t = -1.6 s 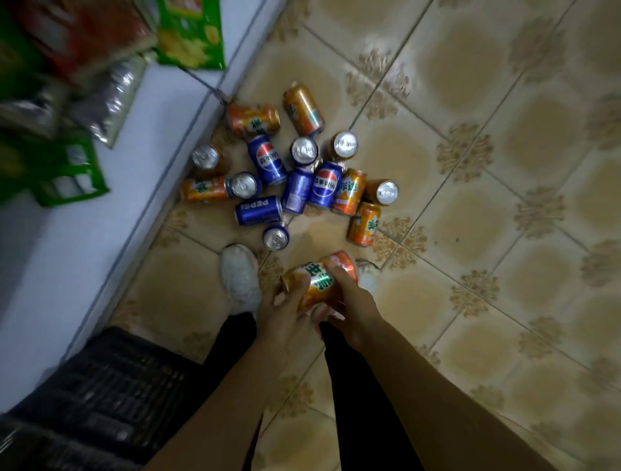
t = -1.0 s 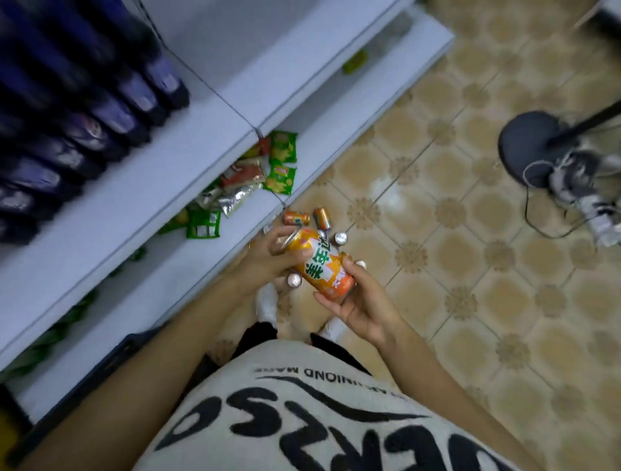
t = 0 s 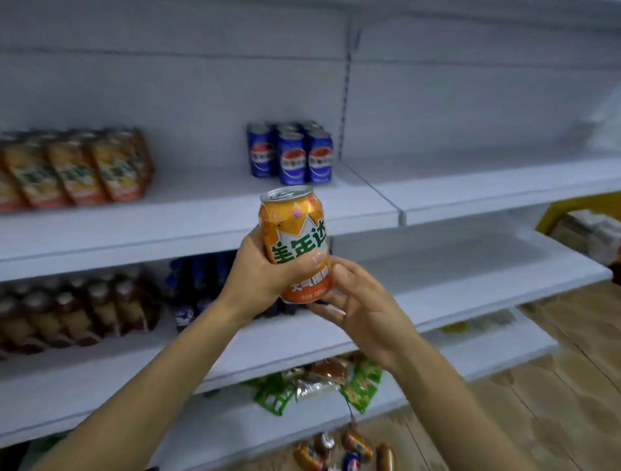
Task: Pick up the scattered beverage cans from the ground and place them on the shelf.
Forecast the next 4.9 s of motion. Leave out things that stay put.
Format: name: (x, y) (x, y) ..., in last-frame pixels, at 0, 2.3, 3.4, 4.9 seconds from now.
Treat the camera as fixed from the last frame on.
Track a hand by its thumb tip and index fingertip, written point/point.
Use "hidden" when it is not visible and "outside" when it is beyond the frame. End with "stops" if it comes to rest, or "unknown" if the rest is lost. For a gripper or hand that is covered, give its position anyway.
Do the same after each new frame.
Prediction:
left hand: (321, 260)/(313, 234) (166, 154)/(167, 136) (525, 360)/(538, 317) outside
right hand: (334, 266)/(314, 259) (165, 129)/(159, 90) (574, 364)/(600, 328) outside

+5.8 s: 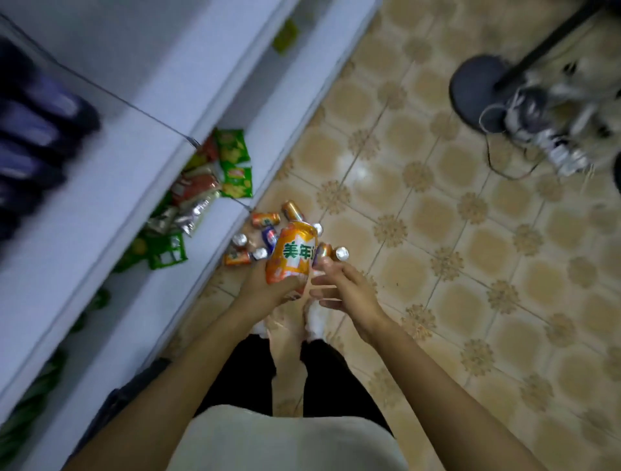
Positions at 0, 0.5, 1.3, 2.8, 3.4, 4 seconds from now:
orange Mirinda can: (292, 255) (140, 454) hidden hidden hidden hidden
left hand: (309, 284)/(292, 265) outside/(194, 315) unknown
right hand: (323, 261)/(317, 272) (64, 218)/(103, 184) unknown

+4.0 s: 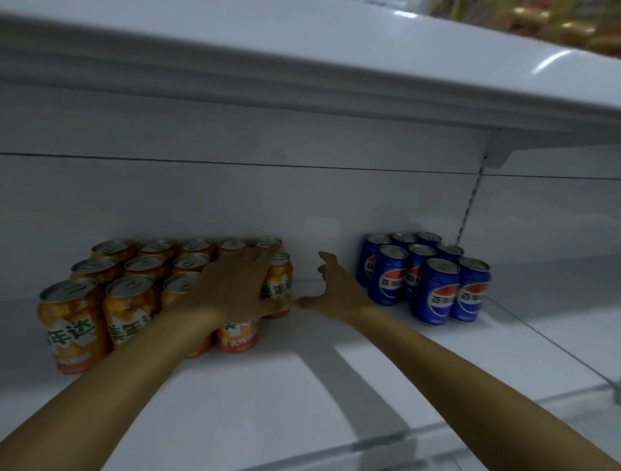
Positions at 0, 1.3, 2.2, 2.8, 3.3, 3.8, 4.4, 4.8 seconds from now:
left hand: (292, 301)/(277, 242) outside outside outside outside outside outside outside
right hand: (292, 303)/(319, 251) outside outside outside outside outside outside unknown

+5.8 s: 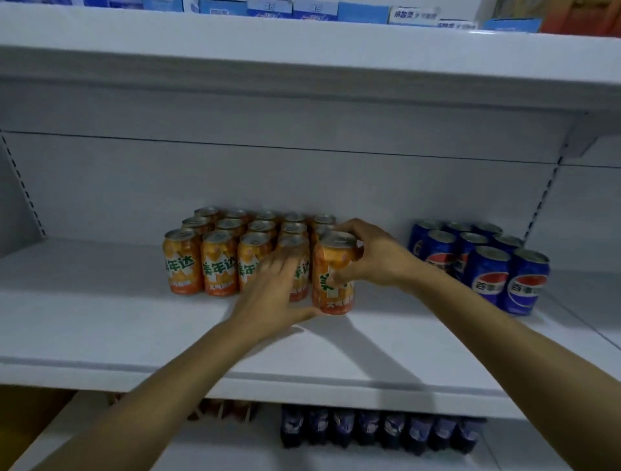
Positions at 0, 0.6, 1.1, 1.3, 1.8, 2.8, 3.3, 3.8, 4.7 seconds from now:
left hand: (324, 311)/(307, 241) (323, 289)/(316, 243) (322, 288)/(312, 245) (309, 295)/(315, 233) (388, 462)/(397, 371) outside unknown
right hand: (329, 279)/(330, 232) (322, 279)/(330, 239) (322, 285)/(338, 259) (322, 284)/(340, 257) outside/(471, 409) outside outside outside outside

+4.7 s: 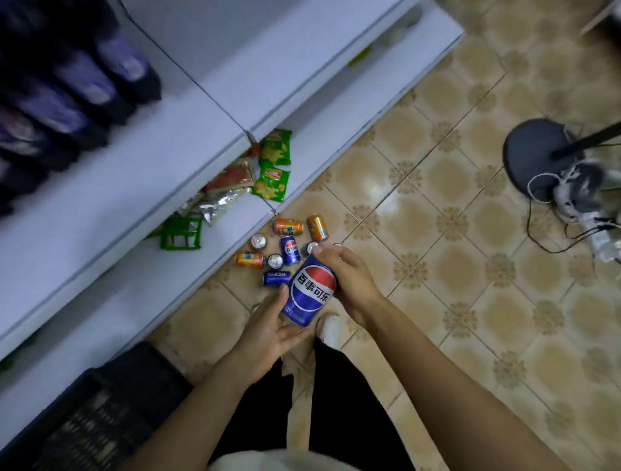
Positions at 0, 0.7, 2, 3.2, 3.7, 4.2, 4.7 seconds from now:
blue Pepsi can: (310, 289) (235, 378) hidden hidden hidden hidden hidden
left hand: (283, 287)/(297, 286) (123, 379)/(215, 325) unknown
right hand: (312, 250)/(313, 254) (230, 405)/(186, 308) unknown

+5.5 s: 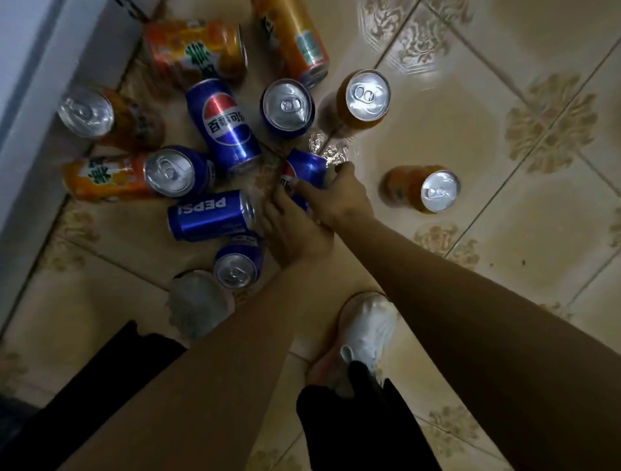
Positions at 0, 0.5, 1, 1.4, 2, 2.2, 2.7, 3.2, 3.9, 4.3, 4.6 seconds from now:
blue Pepsi can: (303, 178) (358, 242) hidden hidden hidden hidden hidden hidden hidden hidden hidden
left hand: (307, 198)/(275, 179) (396, 303)/(322, 236) unknown
right hand: (291, 180)/(328, 171) (338, 219)/(377, 231) unknown

